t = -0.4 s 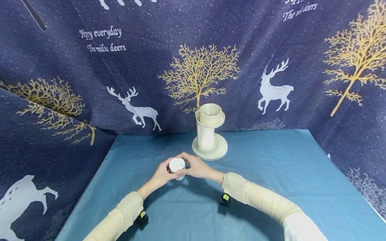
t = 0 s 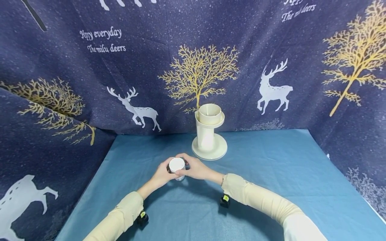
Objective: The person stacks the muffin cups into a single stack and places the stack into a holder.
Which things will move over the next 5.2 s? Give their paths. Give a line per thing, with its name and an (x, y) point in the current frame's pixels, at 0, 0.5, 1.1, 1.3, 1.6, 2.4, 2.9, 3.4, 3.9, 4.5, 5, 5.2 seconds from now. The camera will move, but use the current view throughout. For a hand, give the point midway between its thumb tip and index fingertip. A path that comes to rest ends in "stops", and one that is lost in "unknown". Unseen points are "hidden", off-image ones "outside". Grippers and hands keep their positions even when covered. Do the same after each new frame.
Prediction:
white paper muffin cup: (177, 165) (177, 165) (177, 165) (176, 165) (177, 165) (181, 163) (186, 161) (191, 159) (195, 157) (201, 155) (206, 152) (208, 150)
stack of white muffin cups: (179, 171) (178, 170) (178, 170) (178, 170) (178, 170) (182, 168) (187, 167) (192, 164) (196, 162) (202, 160) (207, 157) (209, 156)
left hand: (179, 167) (180, 166) (180, 165) (179, 165) (178, 165) (182, 163) (186, 161) (192, 159) (195, 156) (203, 153) (207, 150) (208, 149)
right hand: (175, 165) (179, 169) (179, 171) (178, 171) (176, 170) (181, 168) (185, 166) (190, 163) (194, 161) (201, 159) (206, 157) (208, 155)

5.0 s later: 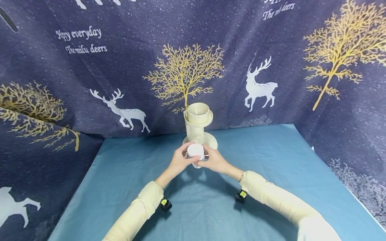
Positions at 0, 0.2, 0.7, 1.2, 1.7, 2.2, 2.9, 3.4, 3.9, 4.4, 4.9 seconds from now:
white paper muffin cup: (195, 151) (197, 150) (201, 145) (202, 137) (201, 133) (200, 126) (200, 118) (199, 110) (198, 101) (197, 98) (196, 96)
stack of white muffin cups: (197, 157) (198, 155) (201, 151) (202, 143) (201, 139) (201, 133) (200, 124) (199, 117) (198, 109) (197, 105) (197, 103)
left hand: (196, 150) (198, 149) (200, 145) (201, 136) (201, 130) (200, 124) (198, 114) (196, 107) (195, 99) (194, 96) (194, 94)
right hand: (196, 156) (198, 155) (201, 149) (201, 142) (201, 137) (201, 131) (201, 121) (201, 112) (201, 104) (200, 100) (200, 97)

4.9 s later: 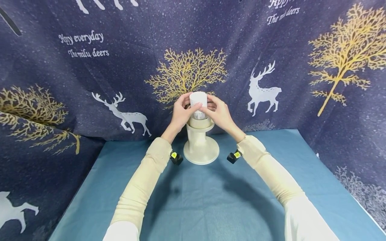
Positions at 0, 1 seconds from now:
white paper muffin cup: (198, 100) (199, 108)
left hand: (196, 98) (198, 106)
right hand: (202, 101) (202, 109)

